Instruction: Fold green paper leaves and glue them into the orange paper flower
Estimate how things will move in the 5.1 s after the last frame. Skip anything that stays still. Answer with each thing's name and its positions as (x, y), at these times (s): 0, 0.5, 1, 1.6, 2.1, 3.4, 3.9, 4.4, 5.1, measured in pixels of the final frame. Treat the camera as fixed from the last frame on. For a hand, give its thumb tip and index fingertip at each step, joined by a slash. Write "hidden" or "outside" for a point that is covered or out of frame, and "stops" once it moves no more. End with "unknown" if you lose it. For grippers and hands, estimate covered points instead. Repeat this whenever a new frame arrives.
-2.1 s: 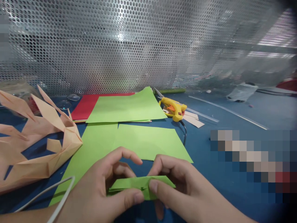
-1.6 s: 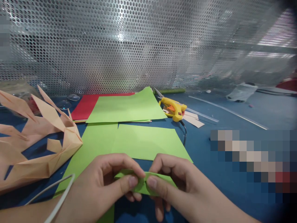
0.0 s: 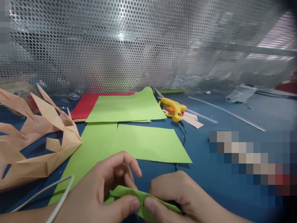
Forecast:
folded green paper leaves: (142, 203) (142, 186) (142, 185) (145, 194) (141, 194) (130, 178) (130, 175) (128, 169) (129, 167)
yellow hot glue gun: (174, 108) (174, 108) (174, 108) (174, 108) (174, 108) (173, 106) (183, 105) (195, 120) (182, 143)
left hand: (140, 200)/(138, 183) (143, 196)/(136, 161) (141, 187)/(135, 160) (149, 194)/(140, 174) (148, 175)/(147, 175) (141, 169)/(122, 173) (138, 165)/(123, 170) (137, 155)/(123, 165) (137, 155)/(122, 167)
right hand: (138, 205)/outside (137, 181)/(151, 215) (143, 176)/(150, 206) (139, 194)/(145, 198) (133, 196)/(143, 208) (170, 111)/(172, 110) (168, 110)/(167, 108) (175, 135)/(188, 138) (175, 154)/(193, 167)

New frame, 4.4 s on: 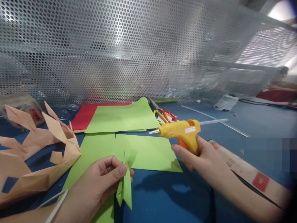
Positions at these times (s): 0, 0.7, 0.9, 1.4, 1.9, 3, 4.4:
yellow hot glue gun: (182, 131) (172, 151) (173, 153) (175, 147) (176, 148) (174, 155) (177, 150)
right hand: (168, 144)/(180, 147) (169, 162)/(185, 174) (171, 164)/(185, 177) (175, 156)/(190, 172) (176, 158)/(187, 175) (175, 164)/(179, 177) (176, 160)/(187, 177)

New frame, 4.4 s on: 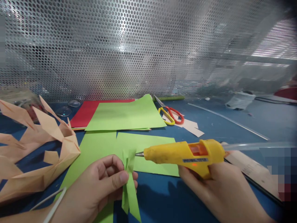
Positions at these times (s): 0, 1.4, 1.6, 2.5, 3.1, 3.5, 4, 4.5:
yellow hot glue gun: (188, 154) (189, 150) (189, 150) (189, 158) (190, 153) (190, 154) (187, 165) (186, 168)
right hand: (185, 164)/(198, 185) (186, 160)/(202, 184) (177, 156)/(193, 177) (184, 164)/(196, 182) (184, 162)/(195, 182) (184, 163)/(195, 183) (184, 170)/(187, 184) (186, 171)/(190, 191)

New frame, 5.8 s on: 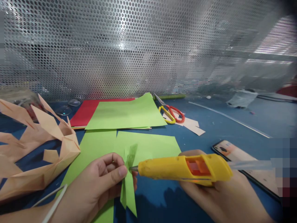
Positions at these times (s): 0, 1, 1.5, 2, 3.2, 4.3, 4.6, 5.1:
yellow hot glue gun: (187, 169) (190, 165) (188, 170) (188, 168) (191, 156) (191, 153) (189, 157) (184, 127)
right hand: (190, 166)/(184, 175) (187, 167)/(183, 173) (182, 168)/(176, 172) (184, 166)/(180, 173) (189, 161)/(193, 184) (185, 160)/(184, 172) (181, 164)/(187, 180) (177, 137)/(190, 137)

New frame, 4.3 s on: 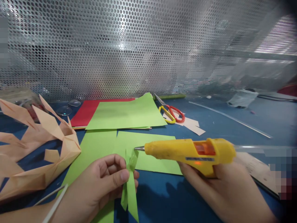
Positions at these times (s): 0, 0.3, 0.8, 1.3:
yellow hot glue gun: (192, 152) (190, 157) (184, 127) (176, 123)
left hand: (140, 170)/(124, 171) (139, 170)/(123, 171) (140, 170)/(124, 171) (141, 173)/(128, 164)
right hand: (185, 159)/(184, 172) (182, 163)/(188, 179) (177, 136)/(190, 137) (176, 133)/(179, 127)

